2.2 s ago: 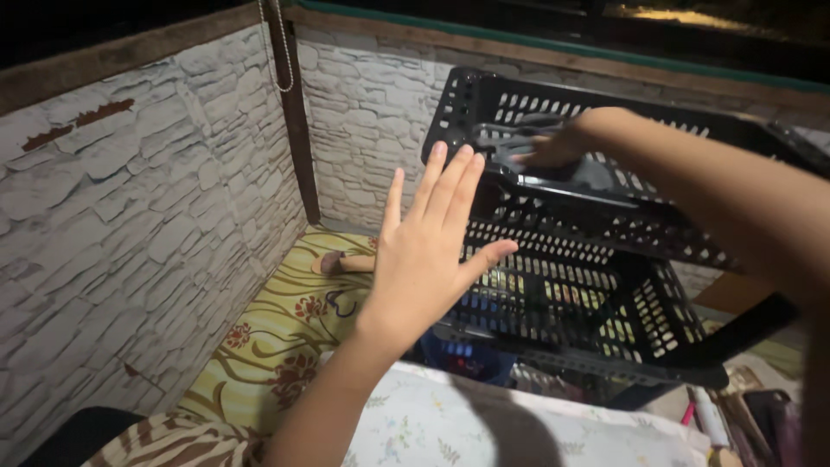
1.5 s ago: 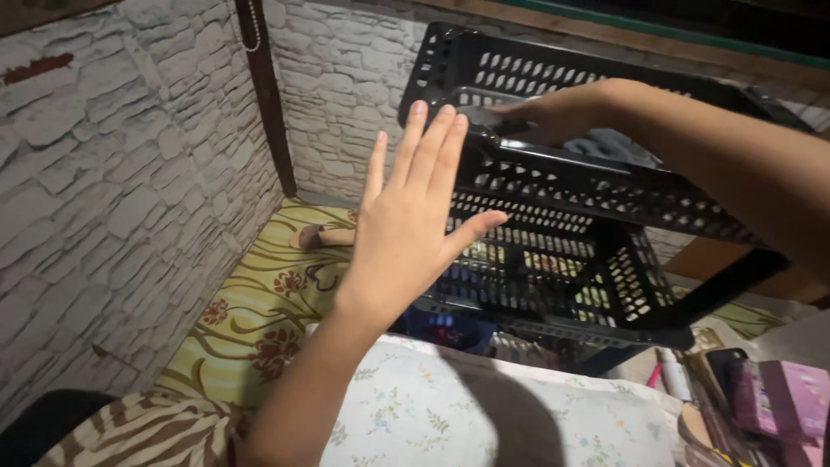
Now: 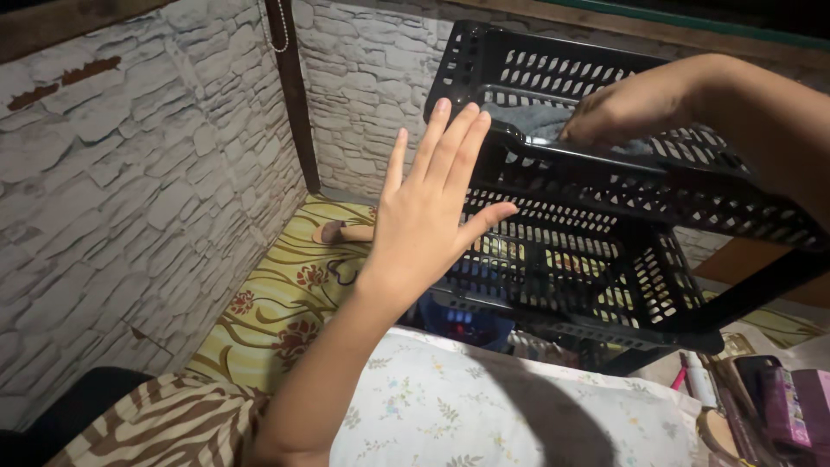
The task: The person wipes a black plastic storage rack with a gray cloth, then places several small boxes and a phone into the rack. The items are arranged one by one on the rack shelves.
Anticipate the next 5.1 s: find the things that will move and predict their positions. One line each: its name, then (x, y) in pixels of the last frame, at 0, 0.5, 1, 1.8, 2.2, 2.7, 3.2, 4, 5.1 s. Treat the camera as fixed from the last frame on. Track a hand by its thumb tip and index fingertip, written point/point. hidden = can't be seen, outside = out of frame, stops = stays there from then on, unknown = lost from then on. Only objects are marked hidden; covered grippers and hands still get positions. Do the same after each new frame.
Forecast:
gray cloth: (545, 125) (582, 132) (687, 157) (644, 147) (652, 149) (647, 129) (620, 100) (489, 81) (705, 139)
left hand: (514, 211)/(480, 115) (514, 208)/(477, 112) (513, 206)/(478, 115) (626, 253)/(598, 143) (614, 213)/(606, 139) (607, 204)/(603, 134) (598, 202)/(605, 135) (594, 203)/(600, 139) (617, 204)/(621, 138)
right hand: (565, 143)/(562, 160) (640, 185)/(630, 187) (686, 191)/(657, 175) (693, 186)/(638, 170) (727, 193)/(676, 170) (661, 154)/(653, 119) (598, 147)/(577, 113) (503, 108)/(479, 91) (739, 165)/(736, 160)

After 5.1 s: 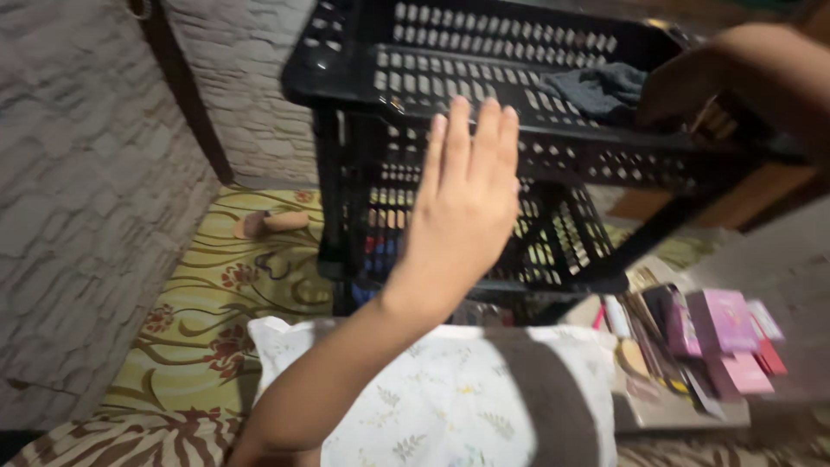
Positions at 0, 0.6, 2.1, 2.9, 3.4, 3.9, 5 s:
gray cloth: (603, 91) (579, 108) (278, 53) (345, 13) (512, 64) outside (758, 164)
left hand: (512, 180)/(506, 109) (507, 182)/(502, 111) (498, 193)/(490, 126) (494, 186)/(484, 120) (517, 201)/(493, 129) (459, 199)/(433, 121) (450, 171)/(445, 115)
right hand: (634, 114)/(632, 109) (587, 118)/(587, 148) (286, 108)/(293, 92) (343, 19)/(352, 24) unknown

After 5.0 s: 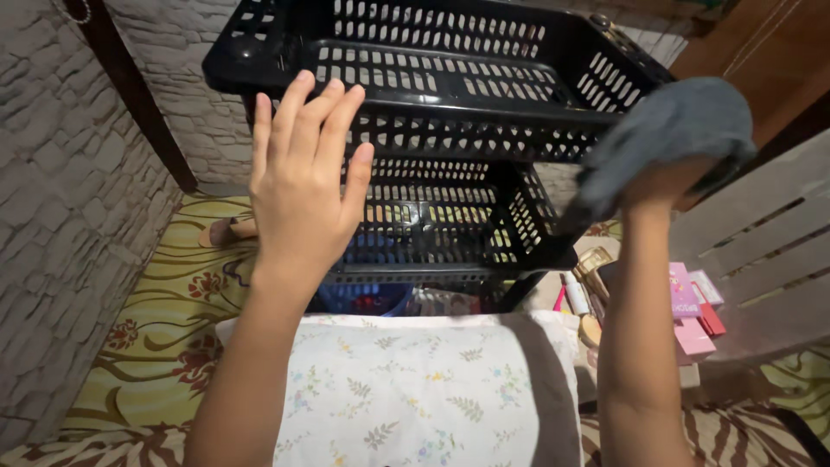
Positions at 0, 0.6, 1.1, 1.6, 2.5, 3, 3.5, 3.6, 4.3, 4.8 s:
gray cloth: (668, 136) (663, 100) (616, 72) (621, 75) (624, 78) (609, 61) (592, 42) (594, 45) (604, 49) (553, 48)
left hand: (368, 144)/(357, 92) (367, 147)/(353, 88) (372, 150)/(351, 81) (444, 159)/(431, 88) (473, 148)/(465, 86) (464, 142)/(460, 76) (465, 136)/(458, 68) (467, 137)/(456, 69) (470, 143)/(455, 73) (443, 113)/(422, 60)
right hand: (652, 117)/(665, 99) (671, 80)/(667, 88) (602, 58)/(610, 62) (609, 55)/(606, 39) (614, 53)/(609, 53) (603, 26)/(590, 32) (585, 11)/(575, 10) (591, 10)/(582, 8) (604, 21)/(591, 26) (523, 16)/(514, 15)

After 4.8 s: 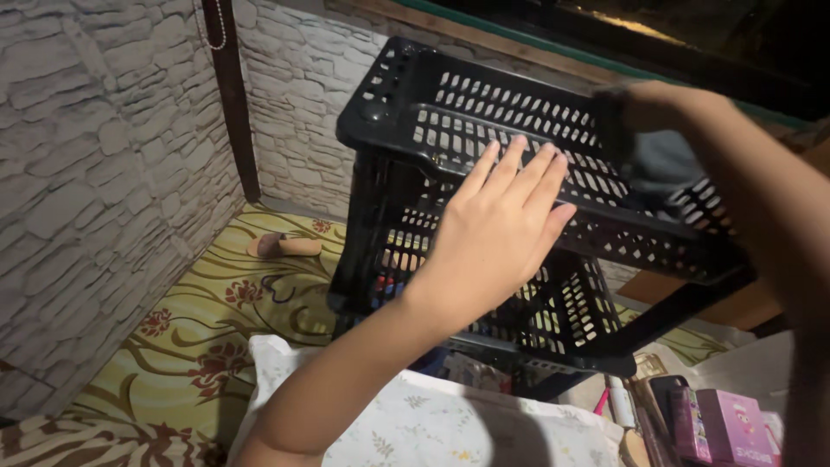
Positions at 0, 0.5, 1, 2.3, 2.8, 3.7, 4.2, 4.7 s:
gray cloth: (651, 153) (512, 117) (481, 89) (687, 148) outside (737, 304) (653, 360) (612, 372)
left hand: (572, 215)/(561, 161) (544, 253)/(536, 186) (546, 252)/(537, 194) (546, 240)/(550, 177) (544, 257)/(554, 195) (466, 420)/(461, 349) (451, 414)/(445, 349) (497, 420)/(494, 350)
right hand: (626, 119)/(616, 115) (489, 91)/(490, 92) (428, 39)/(423, 61) (679, 128)/(699, 118) outside (712, 317)/(735, 304) (650, 347)/(678, 356) (646, 370)/(634, 351)

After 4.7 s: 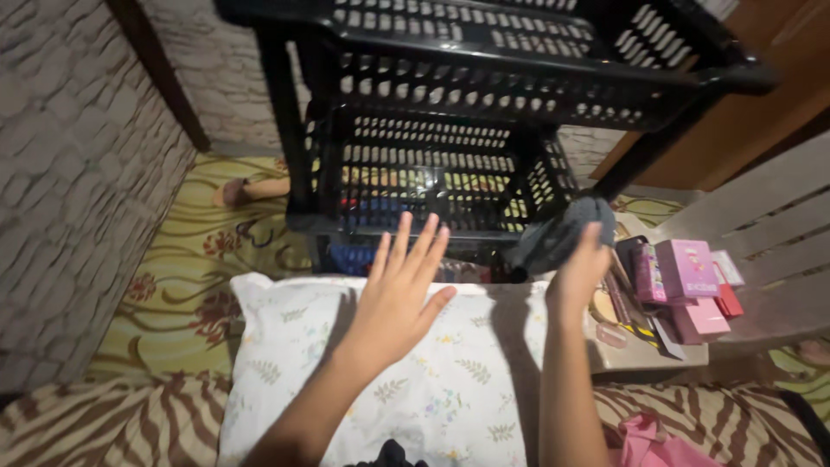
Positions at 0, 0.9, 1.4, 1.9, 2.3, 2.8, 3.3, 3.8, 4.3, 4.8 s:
gray cloth: (565, 235) (549, 153) (571, 149) (576, 147) (561, 147) (549, 145) (480, 143) (408, 141) (333, 138) (359, 210)
left hand: (455, 289)/(443, 229) (539, 263)/(529, 172) (550, 278)/(538, 181) (530, 279)/(517, 198) (517, 279)/(504, 204) (497, 282)/(482, 210) (451, 268)/(437, 204) (435, 257)/(420, 196) (424, 271)/(402, 196) (432, 290)/(406, 204)
right hand: (595, 224)/(584, 212) (520, 160)/(521, 163) (544, 158)/(543, 159) (547, 152)/(547, 150) (548, 160)/(548, 158) (539, 159)/(538, 155) (511, 119)/(513, 110) (420, 126)/(421, 115) (352, 168)/(347, 155) (379, 230)/(367, 214)

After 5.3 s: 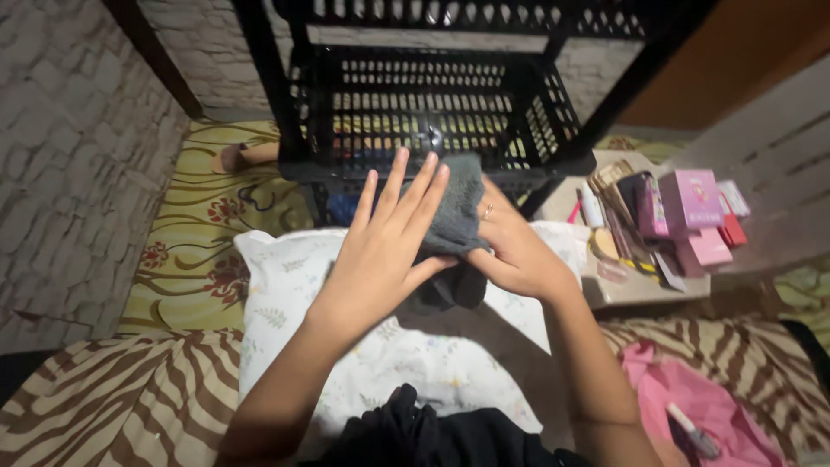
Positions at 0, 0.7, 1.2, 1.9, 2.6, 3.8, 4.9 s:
gray cloth: (454, 227) (504, 299) (522, 300) (629, 320) (793, 252) hidden outside
left hand: (449, 264)/(443, 174) (486, 272)/(483, 258) (481, 260)/(486, 260) (578, 304)/(593, 252) (731, 274)/(780, 208) outside (736, 224)/(764, 148)
right hand: (470, 251)/(444, 223) (489, 284)/(492, 254) (531, 279)/(525, 270) (615, 304)/(616, 284) (793, 269)/(782, 240) unknown

